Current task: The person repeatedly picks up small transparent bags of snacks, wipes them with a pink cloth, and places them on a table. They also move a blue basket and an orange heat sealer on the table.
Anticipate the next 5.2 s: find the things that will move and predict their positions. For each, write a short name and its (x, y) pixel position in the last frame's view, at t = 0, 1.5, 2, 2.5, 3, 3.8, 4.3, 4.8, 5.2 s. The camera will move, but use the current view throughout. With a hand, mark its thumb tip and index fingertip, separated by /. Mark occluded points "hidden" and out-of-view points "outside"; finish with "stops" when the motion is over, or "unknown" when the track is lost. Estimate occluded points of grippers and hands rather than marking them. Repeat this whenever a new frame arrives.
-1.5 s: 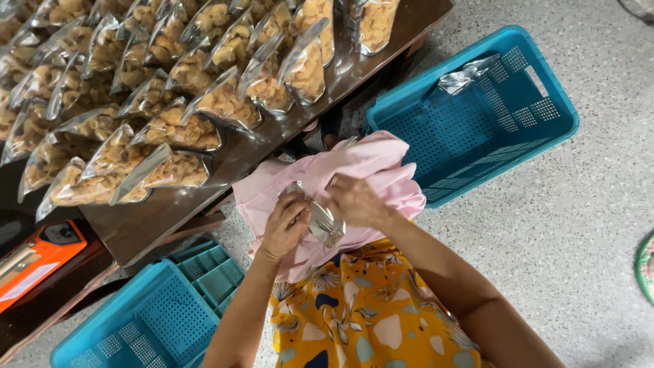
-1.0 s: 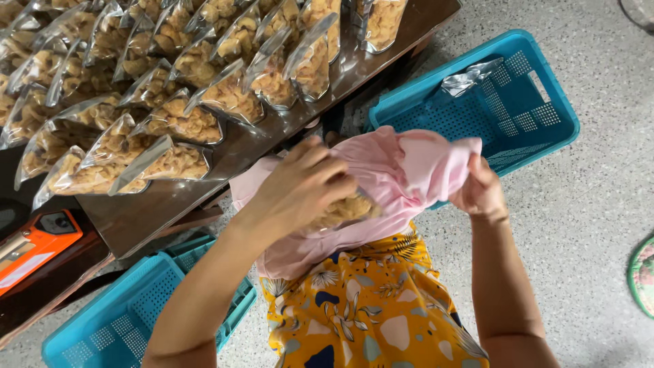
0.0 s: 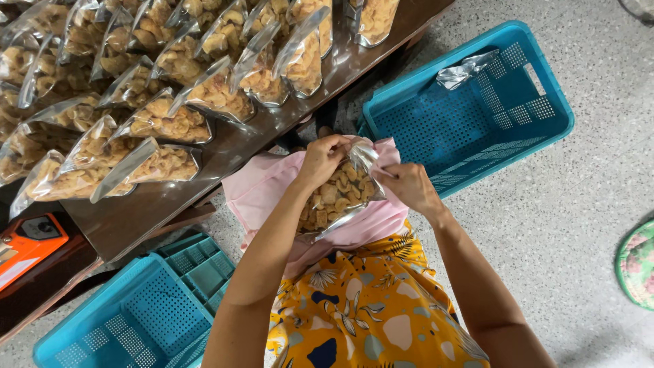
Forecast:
pink cloth: (353, 217) (366, 204) (360, 210) (348, 221) (348, 222) (349, 223) (358, 214) (331, 220) (331, 220)
clear foil-backed snack bag: (339, 192) (341, 195) (343, 194) (340, 195) (341, 195) (338, 195) (344, 196) (305, 217) (107, 268)
left hand: (351, 147)/(353, 141) (377, 151)/(352, 142) (372, 158)/(354, 146) (365, 157)/(358, 140) (347, 151)/(352, 143) (354, 148)/(356, 144) (360, 150)/(362, 146) (284, 204)/(288, 187) (58, 306)/(53, 286)
right hand: (375, 176)/(382, 179) (465, 190)/(465, 185) (404, 189)/(404, 174) (370, 166)/(376, 147) (368, 160)/(371, 149) (383, 191)/(393, 190) (421, 187)/(428, 173) (341, 197)/(319, 179) (101, 250)/(90, 241)

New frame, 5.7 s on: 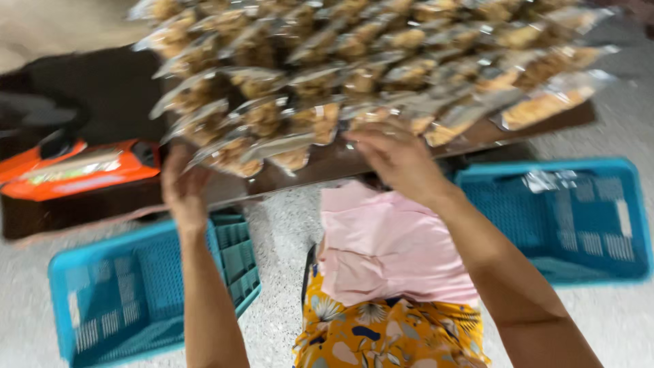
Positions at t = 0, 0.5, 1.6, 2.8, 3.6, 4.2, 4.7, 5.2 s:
pink cloth: (388, 245) (388, 245) (388, 245) (375, 258) (400, 222) (404, 222) (408, 248) (406, 225)
clear foil-backed snack bag: (548, 181) (548, 181) (572, 239) (401, 216) (377, 224) (383, 222) (416, 217) (418, 248)
left hand: (193, 174)/(179, 154) (458, 219)/(453, 219) (517, 248)/(518, 206) (359, 215)/(354, 204) (377, 227)/(378, 220) (385, 227)/(386, 215) (382, 220)/(376, 203) (397, 251)/(403, 253)
right hand: (361, 151)/(353, 134) (518, 221)/(517, 215) (588, 238)/(578, 237) (515, 234)/(504, 234) (395, 231)/(400, 205) (407, 248)/(413, 232) (565, 252)/(544, 229) (428, 258)/(428, 246)

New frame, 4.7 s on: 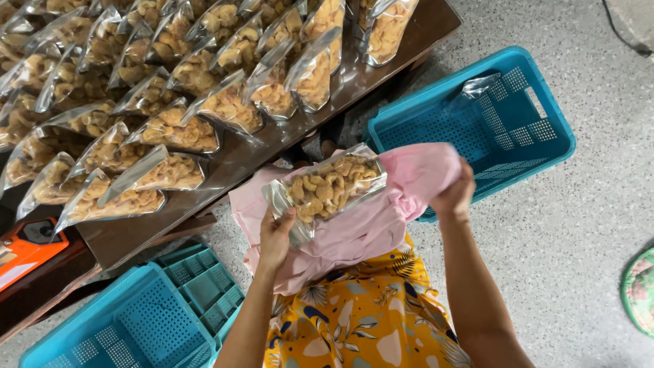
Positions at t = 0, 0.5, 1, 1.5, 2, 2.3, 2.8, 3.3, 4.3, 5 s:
pink cloth: (353, 220) (340, 200) (342, 232) (340, 191) (364, 189) (342, 233) (341, 233) (343, 233) (355, 225) (344, 235)
clear foil-backed snack bag: (327, 190) (328, 220) (333, 202) (314, 225) (328, 218) (341, 207) (345, 200) (345, 200) (343, 202) (337, 203)
left hand: (292, 209)/(285, 195) (310, 232)/(313, 232) (307, 218)/(306, 222) (300, 226)/(301, 225) (325, 214)/(334, 202) (369, 171)/(378, 162) (352, 157)/(351, 153) (351, 160)/(352, 155) (374, 164)/(356, 157) (365, 169)/(355, 145)
right hand: (463, 160)/(441, 148) (340, 225)/(341, 213) (377, 153)/(375, 152) (323, 202)/(333, 197) (477, 163)/(445, 147) (386, 208)/(398, 217) (364, 162)/(377, 169) (369, 169)/(381, 174) (449, 183)/(443, 178) (372, 179)/(374, 165)

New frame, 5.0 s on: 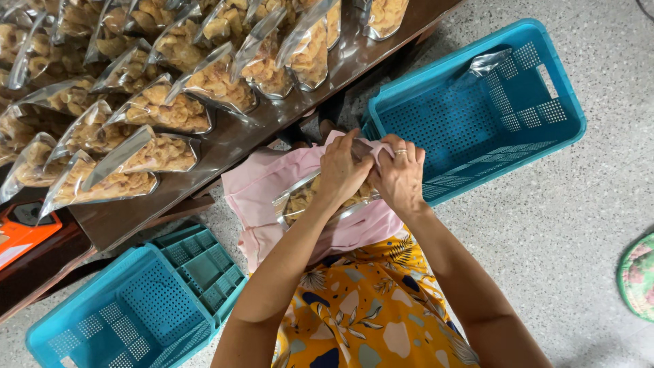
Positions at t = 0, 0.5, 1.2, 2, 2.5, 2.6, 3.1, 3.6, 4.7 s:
clear foil-backed snack bag: (335, 191) (342, 194) (340, 193) (290, 208) (69, 289) (42, 288) (65, 222) hidden hidden
clear foil-backed snack bag: (489, 61) (489, 61) (489, 61) (489, 61) (489, 61) (489, 61) (489, 61) (489, 61) (476, 116)
left hand: (366, 156)/(356, 130) (354, 149)/(358, 144) (358, 146)/(358, 147) (277, 194)/(279, 182) (65, 309)/(50, 292) (43, 311)/(28, 296) (79, 238)/(46, 227) (308, 143)/(313, 150) (390, 167)/(390, 160)
right hand: (373, 167)/(376, 152) (363, 152)/(362, 147) (390, 193)/(401, 191) (335, 186)/(319, 170) (89, 263)/(89, 260) (64, 264)/(63, 262) (75, 197)/(73, 196) (394, 99)/(390, 110) (483, 115)/(483, 117)

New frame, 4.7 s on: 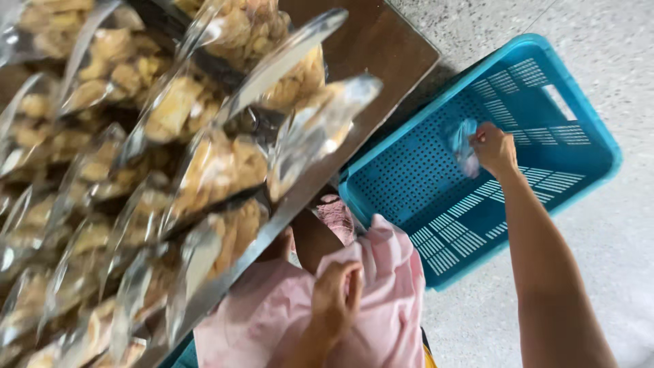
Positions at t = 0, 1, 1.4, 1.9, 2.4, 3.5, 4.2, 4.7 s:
pink cloth: (327, 307) (322, 322) (333, 308) outside (292, 362) outside outside (299, 338)
clear foil-backed snack bag: (466, 146) (274, 320) (278, 315) (275, 319) (257, 353) (283, 328) outside outside
left hand: (360, 271)/(359, 262) (222, 352)/(221, 327) (234, 340)/(234, 318) (234, 341)/(237, 315) (265, 342)/(261, 324) (245, 342)/(250, 322) outside outside
right hand: (475, 135)/(476, 136) (386, 210)/(385, 207) (467, 207)/(451, 228) outside/(420, 311) (264, 363)/(278, 319) (373, 352)/(366, 330) (457, 287)/(432, 246) (288, 337)/(325, 325)

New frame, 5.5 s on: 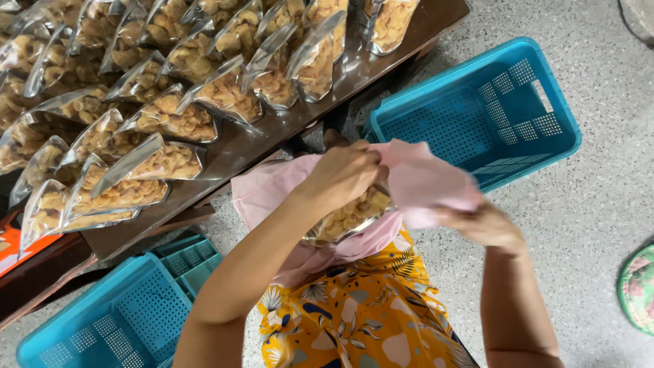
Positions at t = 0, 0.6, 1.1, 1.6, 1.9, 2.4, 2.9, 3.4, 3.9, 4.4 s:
pink cloth: (368, 199) (346, 228) (346, 230) (340, 231) (363, 212) (357, 220) (345, 228) (344, 234) (335, 235) (339, 234)
clear foil-backed snack bag: (347, 213) (342, 200) (337, 195) (336, 196) (341, 194) (343, 199) stops
left hand: (369, 180)/(375, 174) (353, 154)/(357, 148) (346, 152)/(347, 146) (351, 154)/(347, 149) (382, 159)/(360, 147) (381, 160)/(363, 149) (372, 163)/(365, 142) (359, 157)/(361, 153) (349, 144)/(349, 144) (362, 157)/(360, 157)
right hand: (436, 208)/(431, 180) (368, 157)/(381, 159) (376, 180)/(391, 179) (398, 205)/(403, 207) (472, 187)/(464, 172) (408, 189)/(414, 169) (376, 175)/(386, 168) (371, 162)/(370, 154) (387, 205)/(396, 206) (372, 176)/(375, 157)

